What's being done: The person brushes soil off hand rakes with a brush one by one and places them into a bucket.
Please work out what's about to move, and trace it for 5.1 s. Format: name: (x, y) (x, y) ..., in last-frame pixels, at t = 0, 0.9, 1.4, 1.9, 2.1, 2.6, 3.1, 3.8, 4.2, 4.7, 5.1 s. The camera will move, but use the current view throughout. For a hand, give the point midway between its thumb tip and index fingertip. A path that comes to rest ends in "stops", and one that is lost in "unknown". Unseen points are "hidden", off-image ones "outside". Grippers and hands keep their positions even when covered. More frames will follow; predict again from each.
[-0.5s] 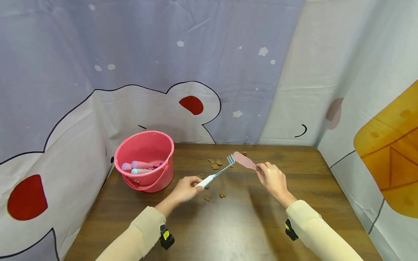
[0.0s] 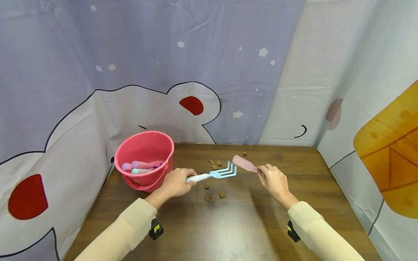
light blue hand rake: (212, 175) (177, 151) (157, 146) (147, 147) (147, 150) (152, 153) (150, 157) (148, 163) (143, 162) stops
pink cleaning brush: (250, 167) (251, 168) (252, 168) (253, 169) (253, 169) (255, 170) (258, 170) (256, 171) (256, 171) (255, 172) (259, 171)
left hand: (196, 179) (163, 155) (143, 149) (130, 152) (131, 155) (136, 155) unknown
right hand: (257, 171) (258, 172) (259, 171) (259, 172) (259, 173) (261, 173) (264, 174) stops

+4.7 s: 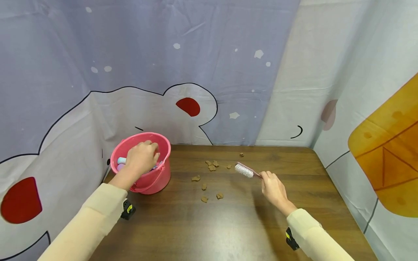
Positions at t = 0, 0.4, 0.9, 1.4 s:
pink cleaning brush: (251, 173) (256, 172) (262, 175) (267, 180)
left hand: (159, 152) (174, 155) (184, 159) (191, 162)
right hand: (260, 177) (261, 178) (266, 180) (271, 185)

